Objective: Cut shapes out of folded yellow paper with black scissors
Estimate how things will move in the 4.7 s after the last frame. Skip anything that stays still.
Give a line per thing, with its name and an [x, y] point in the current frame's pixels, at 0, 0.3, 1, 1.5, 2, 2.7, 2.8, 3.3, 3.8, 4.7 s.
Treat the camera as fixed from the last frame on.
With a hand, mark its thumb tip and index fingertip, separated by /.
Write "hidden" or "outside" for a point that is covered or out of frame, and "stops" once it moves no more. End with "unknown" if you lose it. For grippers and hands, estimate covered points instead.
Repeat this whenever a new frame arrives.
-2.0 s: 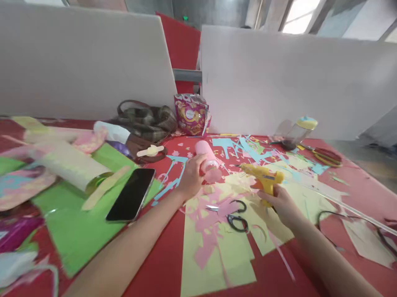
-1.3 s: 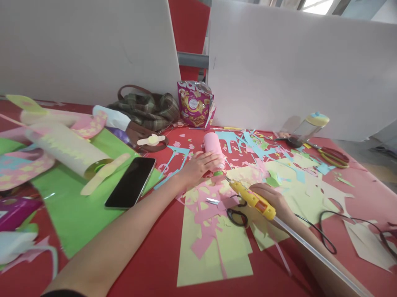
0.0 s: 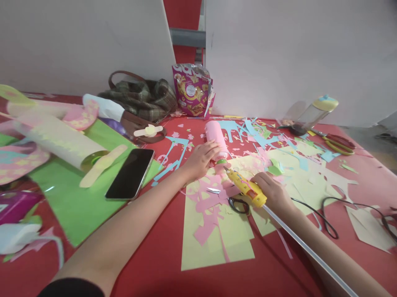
yellow hot glue gun: [247, 189] [247, 189] [246, 189] [246, 190] [271, 167] stops
left hand: [209, 159]/[223, 150] [209, 159]/[223, 150] [207, 160]/[223, 150] [207, 159]/[223, 151] [207, 159]/[223, 150] [209, 170]/[216, 169] [207, 170]/[214, 169] [212, 173]/[216, 170] [223, 181]/[224, 186] [221, 155]/[230, 153]
right hand: [253, 186]/[250, 187] [254, 185]/[251, 187] [252, 186]/[252, 189] [253, 184]/[252, 187] [263, 174]/[269, 172] [266, 174]/[266, 174] [250, 183]/[251, 182] [240, 188]/[240, 191] [231, 181]/[229, 181] [235, 172]/[231, 174]

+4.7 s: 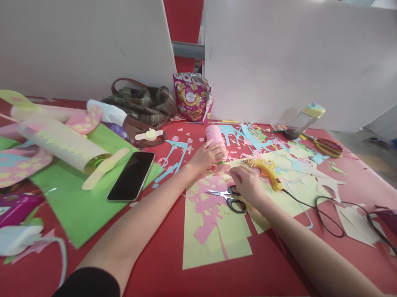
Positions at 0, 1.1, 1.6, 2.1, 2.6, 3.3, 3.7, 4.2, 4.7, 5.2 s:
pink paper tube with propeller: [216, 140] [216, 142] [216, 142] [216, 143] [217, 143] [217, 143] [217, 143] [217, 143] [212, 143] [204, 140]
left hand: [219, 158]/[228, 155] [215, 159]/[226, 153] [216, 159]/[226, 153] [216, 160]/[227, 153] [217, 160]/[227, 154] [217, 160]/[227, 153] [217, 160]/[226, 154] [217, 160]/[226, 153] [214, 155]/[216, 142] [213, 150]/[208, 137]
right hand: [233, 173]/[229, 176] [232, 173]/[229, 176] [233, 173]/[231, 175] [233, 173]/[232, 175] [232, 172]/[232, 175] [231, 173]/[231, 175] [233, 173]/[233, 178] [232, 173]/[232, 173] [211, 209]/[213, 203] [218, 192]/[213, 194]

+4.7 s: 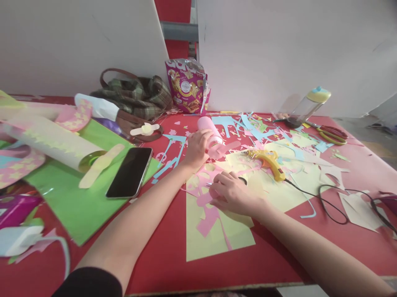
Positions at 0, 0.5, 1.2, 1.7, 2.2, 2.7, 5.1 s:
pink paper tube with propeller: [211, 134] [202, 132] [211, 131] [211, 134] [208, 132] stops
left hand: [213, 147]/[215, 134] [212, 142]/[206, 128] [214, 143]/[208, 130] [217, 148]/[213, 134] [217, 150]/[213, 137] [219, 151]/[217, 141] [218, 150]/[217, 141]
right hand: [212, 202]/[214, 196] [219, 185]/[214, 187] [222, 157]/[219, 160] [265, 130]/[262, 130] [230, 151]/[227, 144] [227, 153]/[224, 154] [224, 151]/[229, 143]

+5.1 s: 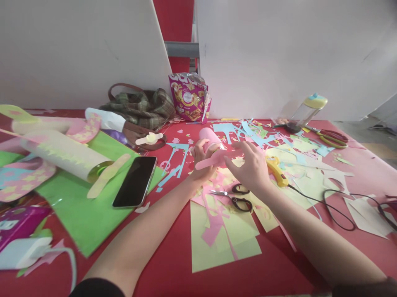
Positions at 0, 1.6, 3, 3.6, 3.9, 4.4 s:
right hand: [227, 158]/[231, 150] [233, 159]/[231, 155] [227, 165]/[223, 168] [228, 187]/[231, 190] [240, 194]/[241, 196] [247, 197]/[244, 196]

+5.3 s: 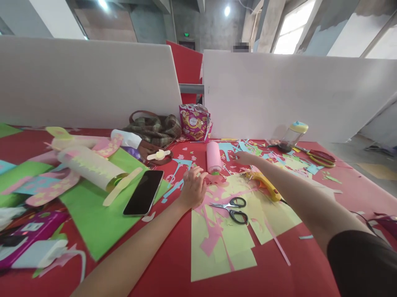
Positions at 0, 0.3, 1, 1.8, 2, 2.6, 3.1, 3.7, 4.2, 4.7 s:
light blue paper piece: [226, 147] [225, 148] [236, 148] [228, 194] [209, 181] [198, 175] [204, 179] [212, 186] stops
left hand: [204, 183]/[208, 175] [204, 183]/[208, 175] [206, 185]/[213, 183] [220, 193]/[220, 199] [206, 189]/[205, 189] [193, 185]/[192, 190] [200, 191]/[201, 192] [208, 198]/[208, 202] [210, 200]/[211, 205] [212, 199]/[214, 205]
right hand: [234, 160]/[232, 158] [226, 154]/[225, 151] [261, 141]/[256, 149] [244, 185]/[242, 176] [240, 210]/[235, 204] [244, 209]/[242, 209] [236, 219]/[236, 218] [234, 217]/[233, 216] [234, 215]/[233, 217] [232, 217]/[234, 220]

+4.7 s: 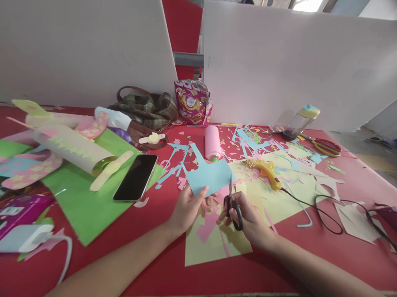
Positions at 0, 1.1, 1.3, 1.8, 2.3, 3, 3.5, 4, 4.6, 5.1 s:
black scissors: [231, 204] [230, 205] [228, 209] [227, 212] [227, 211] [226, 213] stops
light blue paper piece: [209, 177] [209, 173] [206, 177] [204, 183] [205, 181] [202, 184] [203, 176] [201, 175] [207, 175] [210, 178]
left hand: [208, 188]/[211, 193] [199, 181]/[200, 180] [209, 190]/[211, 195] [211, 190]/[210, 209] [209, 190]/[207, 206] [212, 193]/[209, 214] [211, 189]/[207, 207] [214, 191]/[212, 208] [214, 192]/[210, 210] [211, 188]/[208, 201]
right hand: [230, 207]/[232, 209] [230, 207]/[235, 211] [228, 212]/[233, 214] [228, 214]/[229, 218] [229, 213]/[231, 218] [226, 217]/[229, 218] [226, 215]/[232, 218] [224, 219]/[228, 221] stops

